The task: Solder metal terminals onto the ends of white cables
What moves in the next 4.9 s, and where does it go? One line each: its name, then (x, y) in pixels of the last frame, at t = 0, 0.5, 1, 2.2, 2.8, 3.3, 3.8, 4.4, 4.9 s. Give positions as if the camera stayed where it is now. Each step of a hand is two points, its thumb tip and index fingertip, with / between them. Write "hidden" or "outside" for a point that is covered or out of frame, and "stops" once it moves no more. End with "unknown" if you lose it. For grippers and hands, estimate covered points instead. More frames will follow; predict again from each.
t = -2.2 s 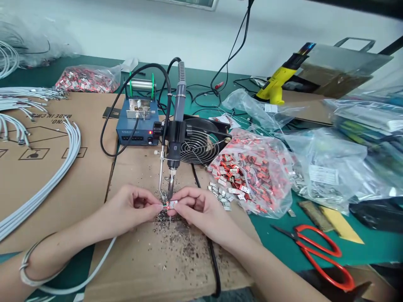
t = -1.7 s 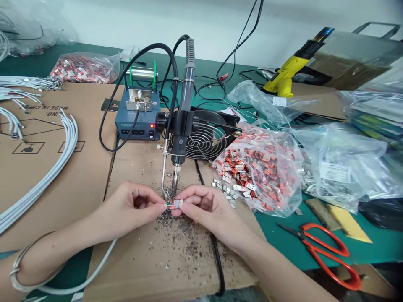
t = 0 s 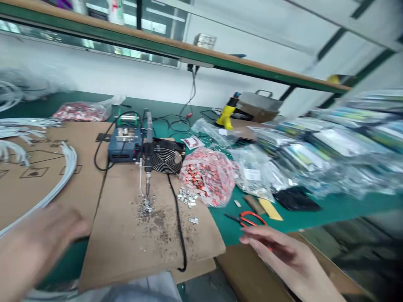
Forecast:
white cable: hidden (29, 181) (145, 239) (137, 273) (128, 272) (129, 278) (125, 262) (128, 269) (134, 266)

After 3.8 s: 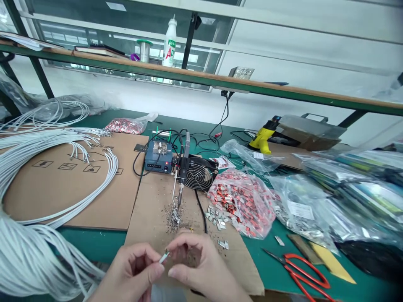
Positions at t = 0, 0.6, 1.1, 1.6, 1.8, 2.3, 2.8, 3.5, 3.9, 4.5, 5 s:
white cable: (163, 258) (165, 266) (171, 264) (135, 256) (124, 254) (135, 239) (137, 237) (138, 237) (141, 233) (138, 237) (136, 236)
right hand: (166, 270)/(166, 254) (163, 265)/(170, 265) (173, 261)/(179, 267) (226, 199)/(225, 202) (229, 194)/(228, 196) (182, 209)/(178, 209) (182, 203)/(181, 209) (181, 207)/(181, 210) (183, 205)/(183, 208) (181, 206)/(182, 209) (181, 208)/(181, 209)

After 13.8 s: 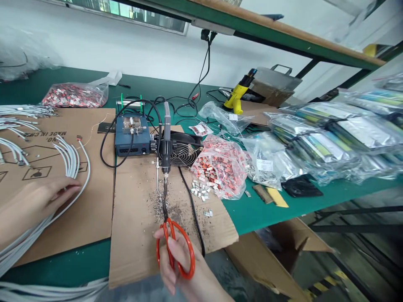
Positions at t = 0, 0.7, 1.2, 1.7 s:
red-handled scissors: (173, 241) (174, 245) (199, 256) hidden
right hand: (168, 234)/(155, 234) (172, 239)/(159, 241) (194, 250)/(185, 253) unknown

